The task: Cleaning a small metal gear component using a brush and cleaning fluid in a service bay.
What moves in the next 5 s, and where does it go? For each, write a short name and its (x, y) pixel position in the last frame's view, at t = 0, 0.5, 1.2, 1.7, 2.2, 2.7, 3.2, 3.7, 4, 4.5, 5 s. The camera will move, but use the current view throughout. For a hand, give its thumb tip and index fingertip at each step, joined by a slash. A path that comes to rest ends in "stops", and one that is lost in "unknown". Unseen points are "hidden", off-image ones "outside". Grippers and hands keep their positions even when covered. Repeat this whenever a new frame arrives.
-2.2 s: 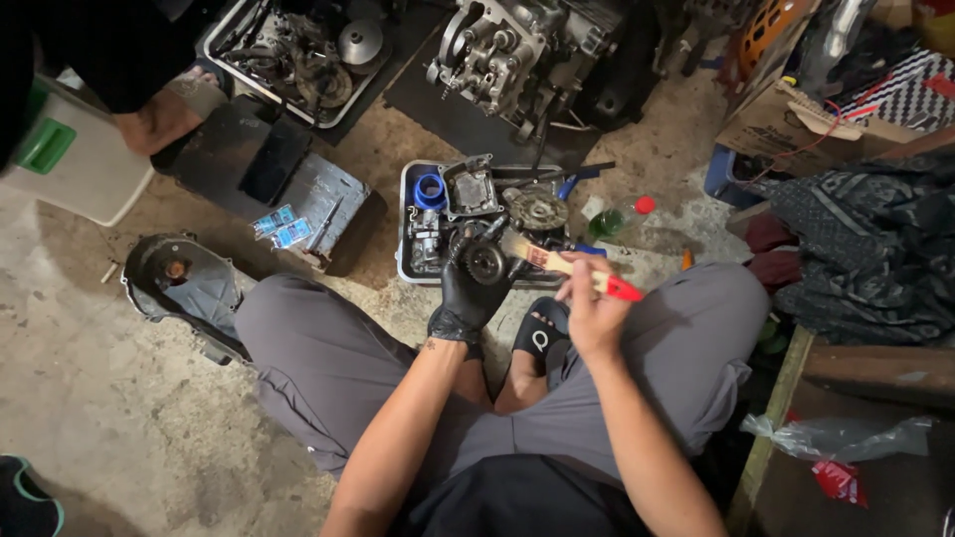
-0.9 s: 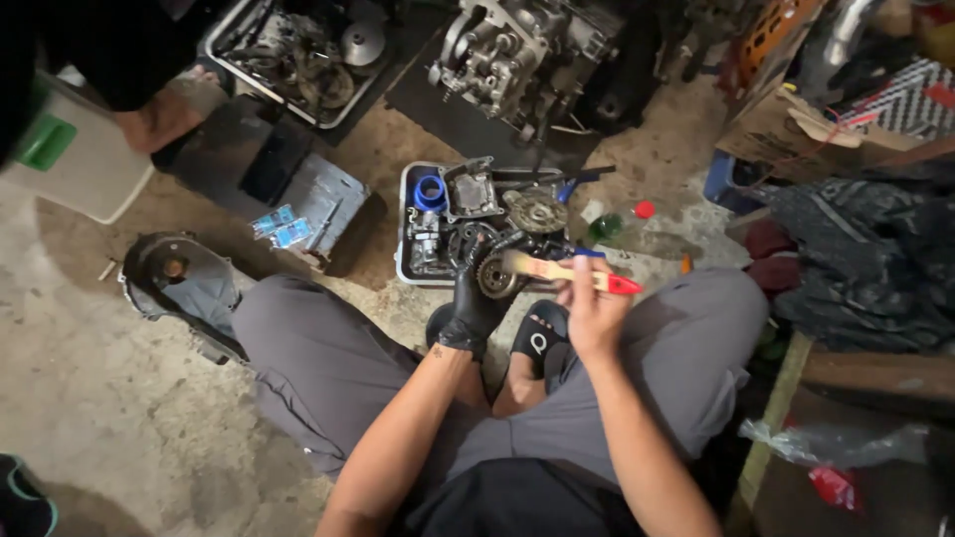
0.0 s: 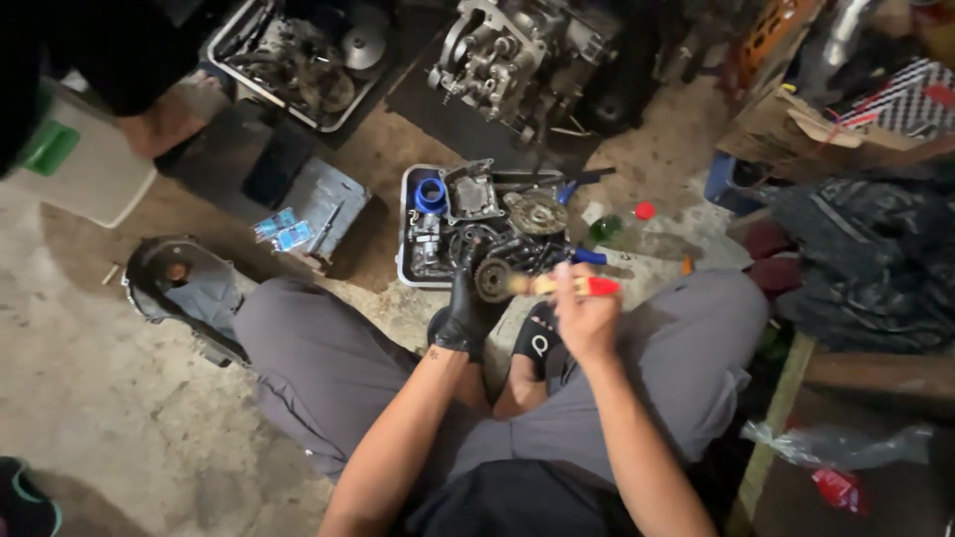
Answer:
small metal gear: (494, 279) (492, 275) (485, 278) (470, 261) (488, 265) (488, 267) (493, 272) (482, 274) (481, 276) (483, 269) (493, 271)
wooden paintbrush with red handle tip: (560, 285) (536, 299) (535, 303) (562, 282) (542, 278) (537, 285) (546, 284) (530, 294) (528, 292) (539, 281) (525, 291)
left hand: (489, 255)/(507, 242) (473, 250)/(501, 252) (481, 251)/(497, 238) (436, 222)/(482, 205) (451, 239)/(486, 235) (456, 242)/(492, 239) (466, 240)/(493, 241) (486, 268)/(481, 263) (470, 234)/(484, 249) (464, 237)/(478, 242) (470, 247)/(486, 253)
right hand: (553, 271)/(543, 283) (527, 281)/(523, 289) (527, 289)/(524, 299) (573, 276)/(556, 271) (539, 270)/(529, 261) (531, 277)/(520, 279) (542, 275)/(527, 282) (522, 277)/(514, 292) (524, 276)/(515, 287) (535, 271)/(520, 276) (509, 280)/(507, 288)

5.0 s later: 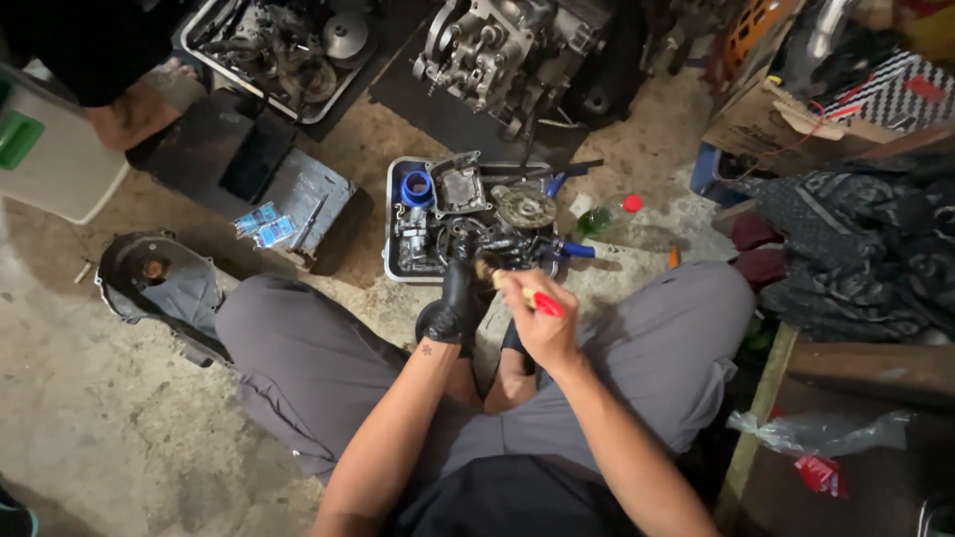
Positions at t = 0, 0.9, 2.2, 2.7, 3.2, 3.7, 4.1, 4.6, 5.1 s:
small metal gear: (486, 268) (465, 257) (480, 267) (477, 268) (470, 270) (465, 268) (475, 268) stops
wooden paintbrush with red handle tip: (519, 288) (563, 269) (539, 285) (535, 294) (521, 297) (551, 274) (552, 281) (546, 283) (550, 292)
left hand: (463, 245)/(479, 251) (428, 223)/(473, 205) (447, 242)/(452, 236) (477, 262)/(453, 236) (450, 262)/(448, 240) (468, 260)/(454, 240) (440, 250)/(461, 240) (448, 244)/(475, 240) (452, 237)/(492, 242)
right hand: (503, 277)/(502, 286) (576, 268)/(558, 255) (525, 283)/(519, 280) (523, 287)/(517, 293) (507, 298)/(503, 295) (553, 273)/(539, 273) (552, 271)/(546, 277) (543, 276)/(539, 281) (547, 278)/(538, 284)

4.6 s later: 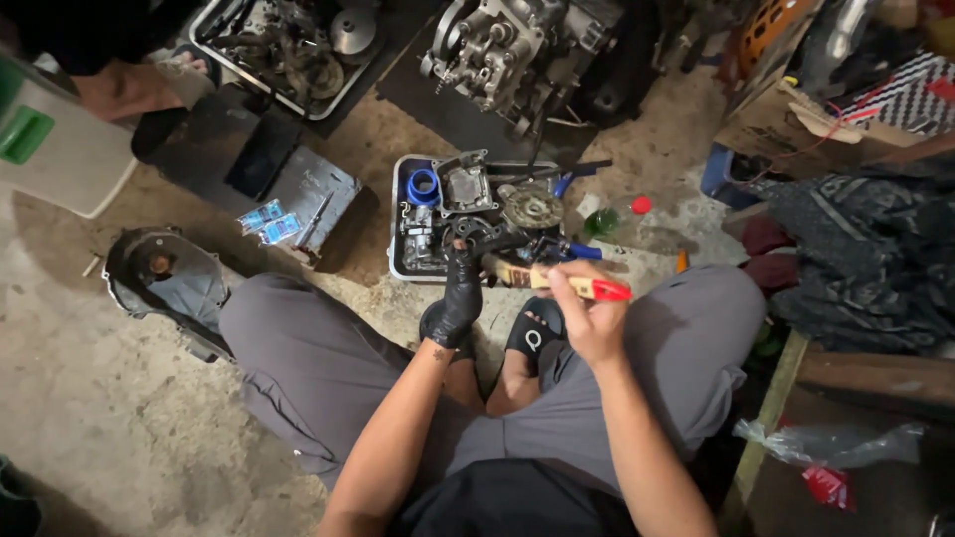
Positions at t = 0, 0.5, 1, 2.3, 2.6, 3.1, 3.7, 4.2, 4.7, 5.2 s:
small metal gear: (482, 261) (487, 261) (488, 258) (492, 261) (474, 263) (496, 249) (501, 252) (501, 257) (500, 245) (494, 242)
wooden paintbrush with red handle tip: (555, 280) (559, 290) (565, 289) (593, 280) (581, 290) (595, 274) (592, 275) (577, 293) (591, 281) (569, 279)
left hand: (454, 239)/(481, 235) (458, 232)/(498, 238) (463, 240)/(500, 239) (457, 247)/(497, 244) (435, 229)/(459, 216) (487, 236)/(490, 246) (497, 233)/(505, 245) (501, 236)/(505, 252) (498, 241)/(500, 238) (492, 245)/(487, 241)
right hand: (552, 273)/(547, 279) (556, 275)/(546, 282) (569, 272)/(553, 279) (597, 264)/(576, 278) (589, 271)/(568, 287) (607, 259)/(585, 267) (603, 262)/(582, 267) (587, 268)/(568, 288) (602, 262)/(580, 272) (554, 270)/(549, 261)

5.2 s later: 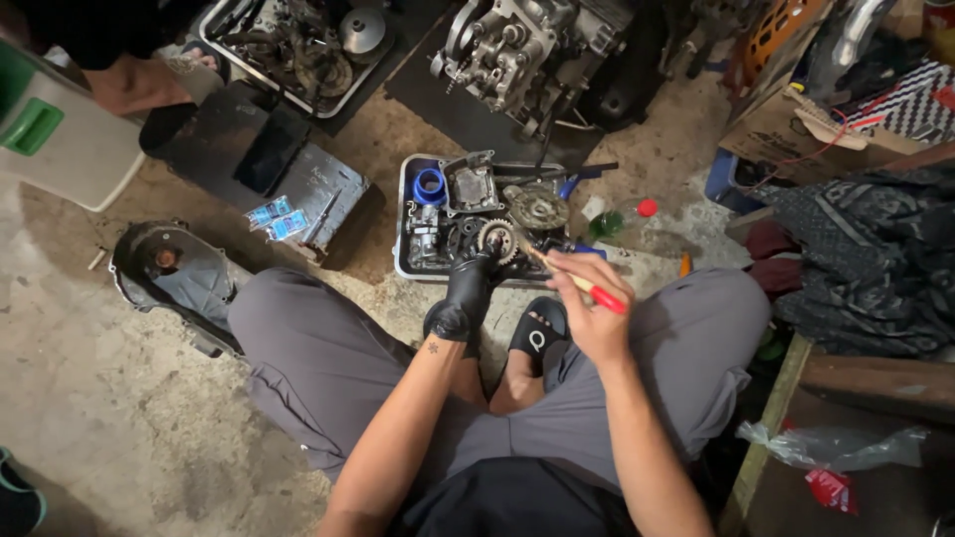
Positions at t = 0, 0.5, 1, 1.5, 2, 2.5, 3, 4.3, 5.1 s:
small metal gear: (498, 242) (500, 245) (497, 249) (502, 253) (495, 254) (492, 269) (498, 263) (503, 259) (514, 260)
wooden paintbrush with red handle tip: (573, 277) (570, 290) (565, 273) (563, 275) (582, 269) (537, 290) (557, 276) (582, 272) (567, 278)
left hand: (496, 245)/(491, 240) (495, 246)/(490, 246) (491, 248)/(496, 247) (499, 249)/(497, 246) (495, 243)/(484, 234) (493, 260)/(489, 250) (486, 250)/(492, 248) (497, 249)/(499, 241) (540, 276)/(511, 242)
right hand: (558, 269)/(554, 259) (563, 275)/(556, 275) (549, 272)/(543, 271) (547, 265)/(543, 265) (563, 258)/(556, 263) (528, 283)/(526, 290) (543, 272)/(540, 272) (566, 263)/(563, 264) (543, 268)/(541, 274)

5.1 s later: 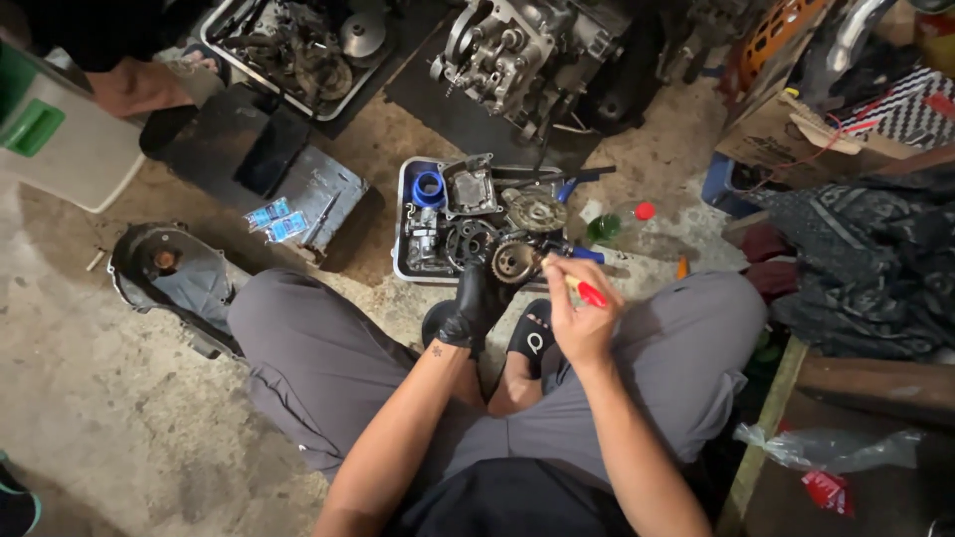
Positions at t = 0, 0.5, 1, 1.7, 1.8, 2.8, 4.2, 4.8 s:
wooden paintbrush with red handle tip: (567, 279) (556, 288) (544, 291) (557, 282) (564, 274) (590, 268) (581, 266) (548, 290)
left hand: (540, 277)/(511, 243) (520, 273)/(511, 246) (533, 274)/(514, 251) (504, 258)/(494, 241) (521, 260)/(501, 239) (468, 230)/(496, 226) (538, 277)/(505, 244) (468, 247)/(492, 240)
right hand: (543, 269)/(541, 275) (530, 279)/(530, 282) (529, 278)/(527, 283) (547, 271)/(541, 274) (545, 268)/(541, 270) (596, 254)/(583, 261) (589, 255)/(588, 246) (552, 272)/(551, 264)

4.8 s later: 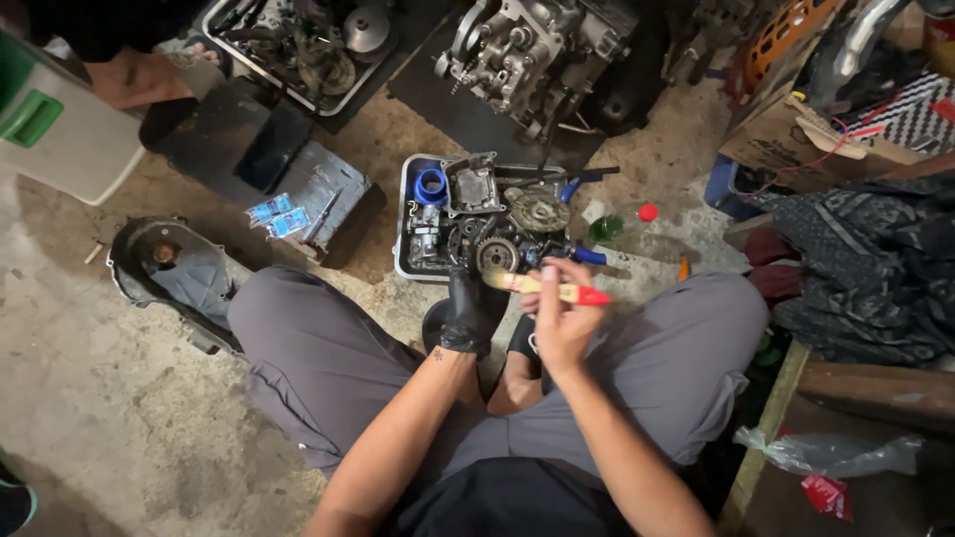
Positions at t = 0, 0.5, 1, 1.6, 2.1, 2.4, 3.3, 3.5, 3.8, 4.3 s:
wooden paintbrush with red handle tip: (546, 288) (545, 280) (554, 278) (538, 284) (575, 268) (556, 277) (581, 271) (566, 271) (568, 267) (580, 263)
left hand: (464, 244)/(489, 237) (496, 253)/(496, 239) (502, 266)/(480, 240) (453, 230)/(467, 227) (508, 264)/(494, 229) (516, 268)/(500, 250) (490, 241)/(478, 228) (516, 264)/(495, 230) (534, 273)/(504, 238) (480, 233)/(486, 225)
right hand: (551, 270)/(549, 262) (552, 270)/(552, 260) (551, 263)/(550, 258) (528, 274)/(527, 267) (566, 263)/(561, 256) (551, 264)/(544, 260) (596, 255)/(594, 248) (556, 259)/(560, 249) (563, 259)/(562, 250) (593, 252)/(588, 245)

